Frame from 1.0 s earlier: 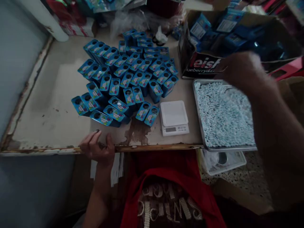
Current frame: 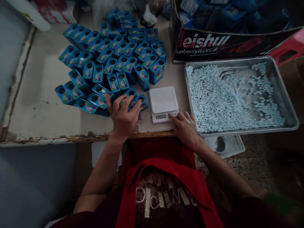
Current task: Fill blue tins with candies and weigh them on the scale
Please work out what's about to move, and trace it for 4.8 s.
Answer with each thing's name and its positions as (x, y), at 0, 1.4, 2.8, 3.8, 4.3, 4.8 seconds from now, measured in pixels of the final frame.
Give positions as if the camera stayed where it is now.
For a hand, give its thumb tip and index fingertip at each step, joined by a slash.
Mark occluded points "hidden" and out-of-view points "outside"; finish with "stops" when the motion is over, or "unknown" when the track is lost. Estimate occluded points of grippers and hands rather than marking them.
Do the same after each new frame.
blue candy tin: (140, 104) (163, 89) (166, 94) stops
handful of pale blue candies: hidden (216, 98) (208, 90) (191, 83) (176, 86) (204, 89)
left hand: (139, 107)/(142, 102) (162, 89)/(167, 78) (161, 99)/(164, 84) (137, 120)/(136, 114) (140, 121)/(140, 114) (141, 122)/(141, 115)
right hand: (174, 122)/(168, 115) (212, 92)/(214, 96) (207, 89)/(207, 87) (176, 78)/(186, 79) (171, 95)/(171, 87) (201, 85)/(202, 83)

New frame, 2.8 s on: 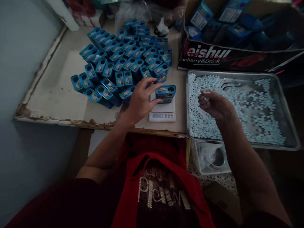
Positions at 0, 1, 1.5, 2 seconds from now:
handful of pale blue candies: (204, 96) (186, 85) (174, 88) (201, 95)
left hand: (159, 98)/(163, 84) (134, 114)/(134, 108) (138, 116)/(138, 109) (138, 117)/(139, 110)
right hand: (203, 94)/(204, 94) (172, 79)/(182, 82) (168, 95)/(170, 89) (199, 91)/(199, 88)

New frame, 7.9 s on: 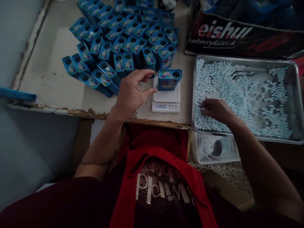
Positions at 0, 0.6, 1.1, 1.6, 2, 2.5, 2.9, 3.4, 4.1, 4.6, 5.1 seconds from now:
small pale blue candy: (201, 108) (187, 73) hidden hidden hidden (170, 98) (170, 98) (169, 97) hidden hidden hidden
left hand: (160, 89)/(155, 73) (153, 90)/(148, 79) (148, 89)/(145, 79) (155, 88)/(152, 78) (150, 88)/(146, 81) (143, 94)/(144, 83) (160, 99)/(164, 94) (168, 96)/(168, 96) (172, 71)/(171, 66) (154, 71)/(147, 70) (150, 74)/(146, 72)
right hand: (202, 112)/(202, 108) (182, 78)/(186, 71) (174, 71)/(178, 65) (188, 75)/(186, 72) (179, 73)/(175, 70) (202, 118)/(199, 105) (202, 113)/(202, 111) (204, 100)/(209, 98) (183, 71)/(189, 64) (172, 74)/(177, 69) (190, 70)/(190, 69)

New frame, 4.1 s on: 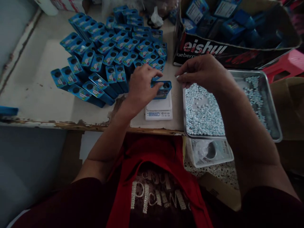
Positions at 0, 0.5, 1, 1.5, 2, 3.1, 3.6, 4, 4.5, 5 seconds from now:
blue candy tin: (162, 89) (162, 89) (162, 89) (162, 89) (162, 89) outside outside (12, 106) outside outside
blue candy tin: (83, 94) (83, 94) (83, 94) (83, 94) (83, 94) (83, 94) (80, 96) (87, 96) (108, 105) (159, 95)
left hand: (162, 82)/(161, 78) (144, 84)/(138, 82) (141, 87)/(137, 84) (143, 92)/(140, 88) (153, 94)/(151, 82) outside outside outside (124, 108)/(100, 91) (164, 103)/(159, 89)
right hand: (171, 83)/(176, 77) (161, 85)/(167, 81) (178, 82)/(178, 81) (190, 113)/(188, 109) (188, 91)/(186, 88) unknown

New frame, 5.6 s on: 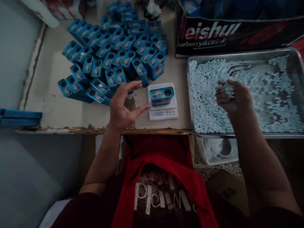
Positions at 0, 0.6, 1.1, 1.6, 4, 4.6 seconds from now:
blue candy tin: (161, 96) (161, 96) (160, 95) outside (35, 125) (35, 125)
blue candy tin: (97, 96) (97, 96) (97, 96) (97, 96) (97, 96) (196, 86)
handful of pale blue candies: (227, 91) (219, 92) (220, 86) hidden (219, 98) (250, 76)
left hand: (152, 109)/(141, 84) (157, 107)/(144, 80) (164, 104)/(155, 85) (0, 89)/outside (131, 105)/(119, 88) (194, 93)/(201, 73)
right hand: (225, 81)/(214, 92) (222, 78)/(223, 82) (240, 61)/(232, 61) unknown

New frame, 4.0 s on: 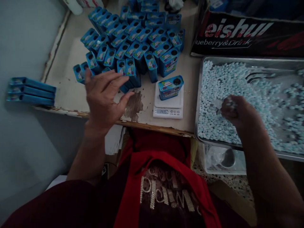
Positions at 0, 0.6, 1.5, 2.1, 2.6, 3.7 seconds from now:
blue candy tin: (171, 87) (211, 88) (183, 89) (167, 89) stops
handful of pale blue candies: (230, 105) (271, 84) (247, 105) (226, 95) (211, 83) (223, 98)
left hand: (137, 98)/(127, 79) (204, 95)/(215, 74) (185, 92)/(181, 77) (143, 95)/(132, 77) (130, 84)/(119, 68) (150, 88)/(138, 69)
right hand: (225, 95)/(224, 107) outside/(272, 77) (246, 96)/(251, 97) (219, 85)/(225, 88) (199, 69)/(206, 73) (214, 88)/(225, 91)

